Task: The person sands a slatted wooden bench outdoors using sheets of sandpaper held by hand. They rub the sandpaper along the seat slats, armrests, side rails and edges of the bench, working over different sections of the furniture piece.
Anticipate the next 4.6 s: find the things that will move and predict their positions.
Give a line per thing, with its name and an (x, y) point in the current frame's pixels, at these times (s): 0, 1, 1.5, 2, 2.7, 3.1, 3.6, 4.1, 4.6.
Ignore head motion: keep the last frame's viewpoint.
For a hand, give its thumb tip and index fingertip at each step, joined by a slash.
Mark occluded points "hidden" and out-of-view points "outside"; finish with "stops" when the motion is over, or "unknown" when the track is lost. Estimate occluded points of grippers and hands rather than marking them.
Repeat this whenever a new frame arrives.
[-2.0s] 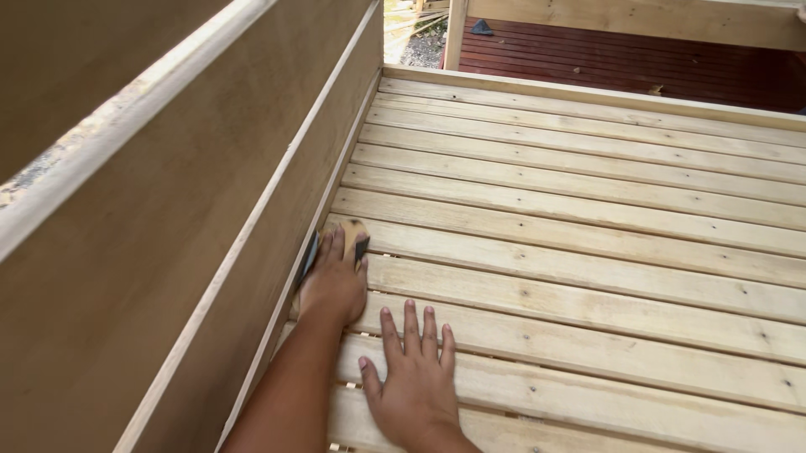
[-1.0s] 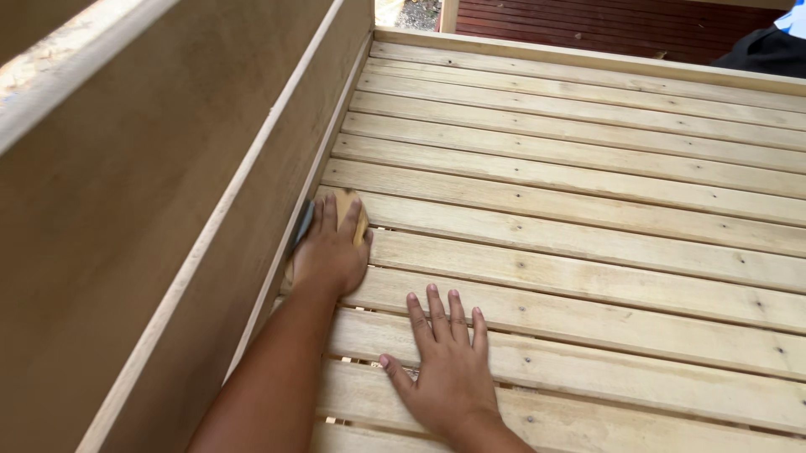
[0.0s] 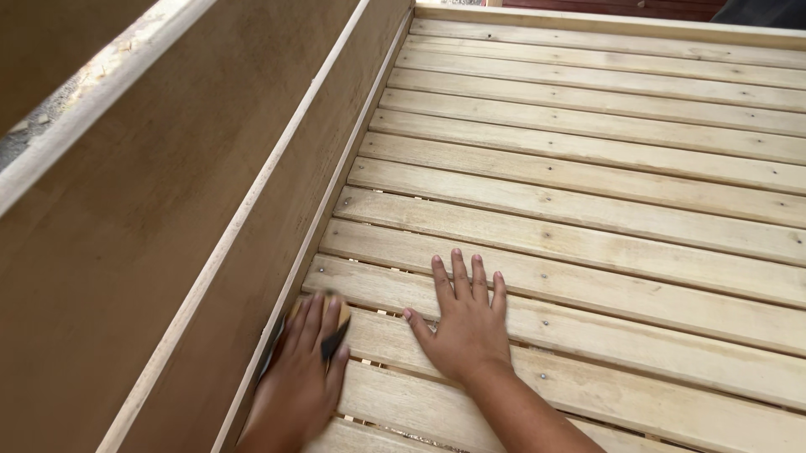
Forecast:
folded tan and black sandpaper: (309, 330) (302, 345) (371, 173) (298, 368) (361, 189) (288, 368) (321, 299) (292, 378) (285, 365)
left hand: (340, 349)/(328, 300) (335, 358)/(319, 306) (397, 179)/(394, 151) (345, 383)/(349, 326) (387, 200)/(367, 167) (334, 374)/(325, 327) (357, 297)/(342, 258) (336, 368)/(313, 327) (337, 351)/(318, 308)
right hand: (407, 311)/(436, 257) (406, 311)/(434, 255) (414, 320)/(442, 261) (406, 311)/(433, 256) (411, 315)/(440, 259) (413, 298)/(437, 247) (434, 372)/(460, 311) (434, 361)/(457, 299) (456, 366)/(471, 314)

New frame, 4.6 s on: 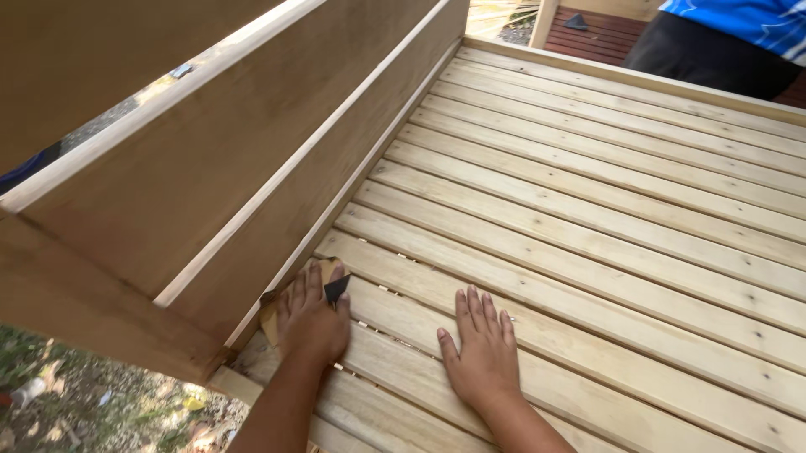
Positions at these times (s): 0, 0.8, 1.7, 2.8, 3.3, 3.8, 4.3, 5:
folded tan and black sandpaper: (305, 294) (379, 202) (382, 197) (408, 175) (367, 276) (423, 180) (392, 262) (388, 281)
left hand: (349, 293)/(340, 257) (401, 213)/(403, 188) (424, 214)/(420, 185) (449, 189)/(451, 167) (397, 333)/(416, 285) (460, 190)/(464, 167) (428, 287)/(441, 254) (427, 312)/(443, 274)
right hand: (444, 330)/(465, 292) (503, 315)/(556, 283) (508, 285)/(561, 273) (505, 285)/(559, 269) (502, 279)/(554, 266) (501, 285)/(556, 270) (500, 280)/(553, 265) (500, 278)/(552, 265)

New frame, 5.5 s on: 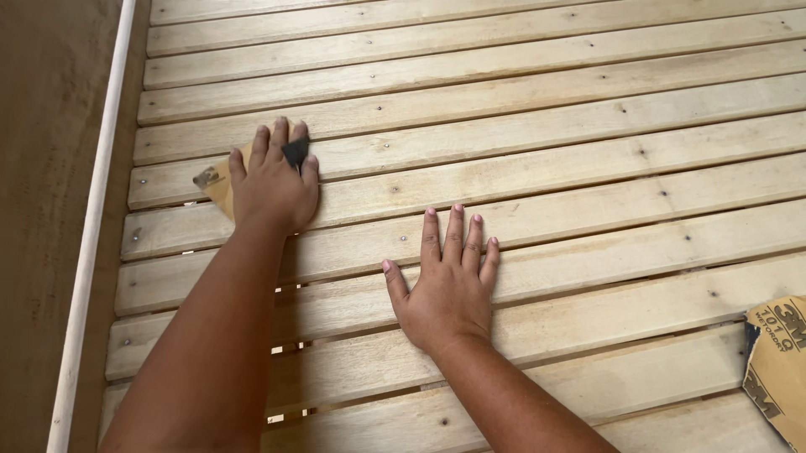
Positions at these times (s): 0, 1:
folded tan and black sandpaper: (249, 171) (275, 159)
left hand: (312, 160)/(301, 123) (339, 155)/(327, 118)

